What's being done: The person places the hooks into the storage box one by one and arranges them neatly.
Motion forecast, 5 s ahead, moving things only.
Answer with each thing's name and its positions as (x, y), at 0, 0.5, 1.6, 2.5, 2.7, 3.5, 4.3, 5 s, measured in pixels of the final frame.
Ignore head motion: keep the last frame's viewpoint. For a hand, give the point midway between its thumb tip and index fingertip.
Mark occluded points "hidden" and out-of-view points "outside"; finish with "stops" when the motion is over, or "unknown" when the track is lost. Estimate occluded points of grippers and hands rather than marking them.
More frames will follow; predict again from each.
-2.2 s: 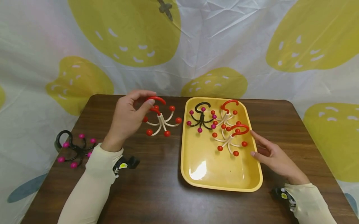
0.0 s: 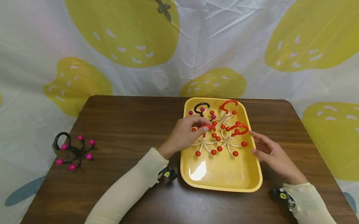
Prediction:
left hand: (210, 125) (208, 126) (189, 116) (154, 111) (146, 112) (109, 114) (72, 122) (72, 130)

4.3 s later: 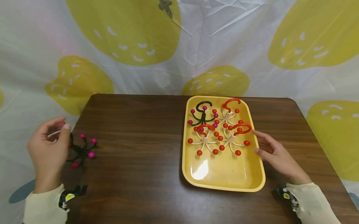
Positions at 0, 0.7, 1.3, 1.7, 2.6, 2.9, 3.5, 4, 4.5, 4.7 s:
black hook with pink ball tips: (78, 149) (77, 149) (78, 150) (80, 145) (97, 136) (105, 135) (125, 133) (140, 133) (154, 137) (162, 140)
left hand: (74, 121) (74, 129) (73, 130) (73, 127) (90, 117) (99, 115) (121, 114) (138, 115) (157, 120) (167, 122)

